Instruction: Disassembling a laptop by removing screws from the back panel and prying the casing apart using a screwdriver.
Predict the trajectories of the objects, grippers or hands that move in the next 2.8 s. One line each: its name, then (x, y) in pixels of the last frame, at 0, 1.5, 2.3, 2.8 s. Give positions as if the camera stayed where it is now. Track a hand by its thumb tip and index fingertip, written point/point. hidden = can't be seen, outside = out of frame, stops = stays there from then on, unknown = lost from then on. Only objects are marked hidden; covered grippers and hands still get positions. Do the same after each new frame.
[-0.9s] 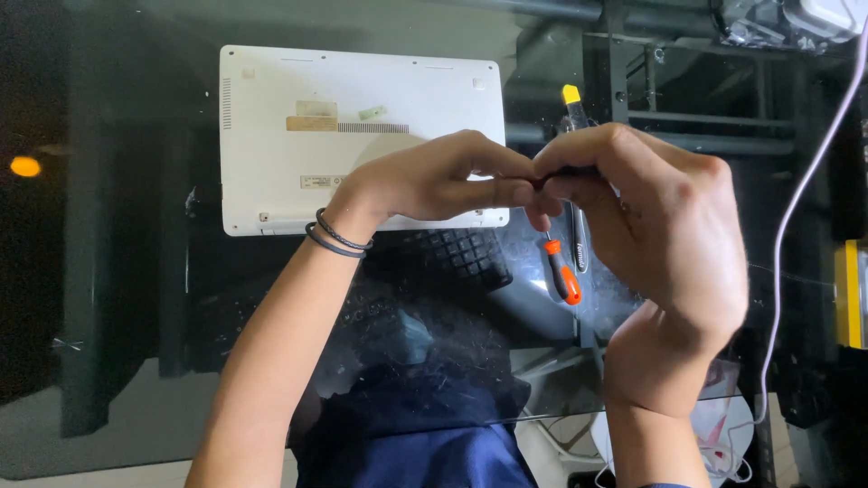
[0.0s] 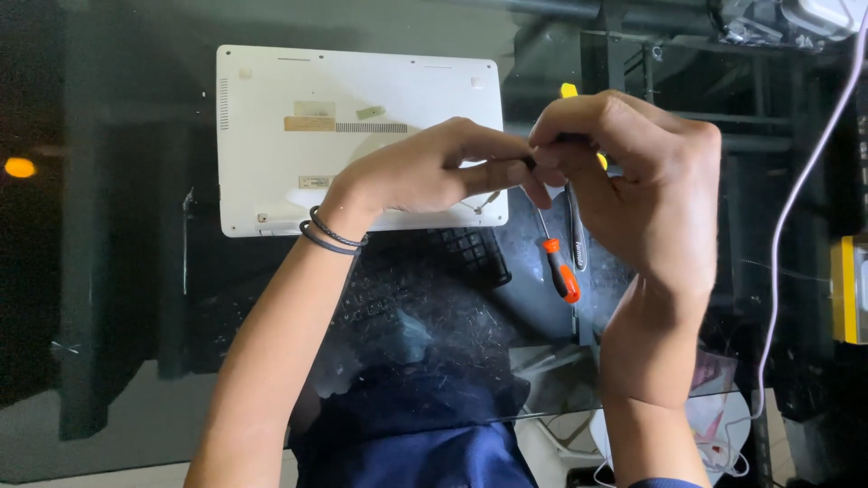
left hand: (534, 185)/(552, 195) (529, 183)/(533, 179) (530, 177)/(548, 172) (530, 180)/(545, 168)
right hand: (553, 130)/(540, 141) (515, 127)/(541, 131) (527, 120)/(547, 126) (508, 134)/(555, 108)

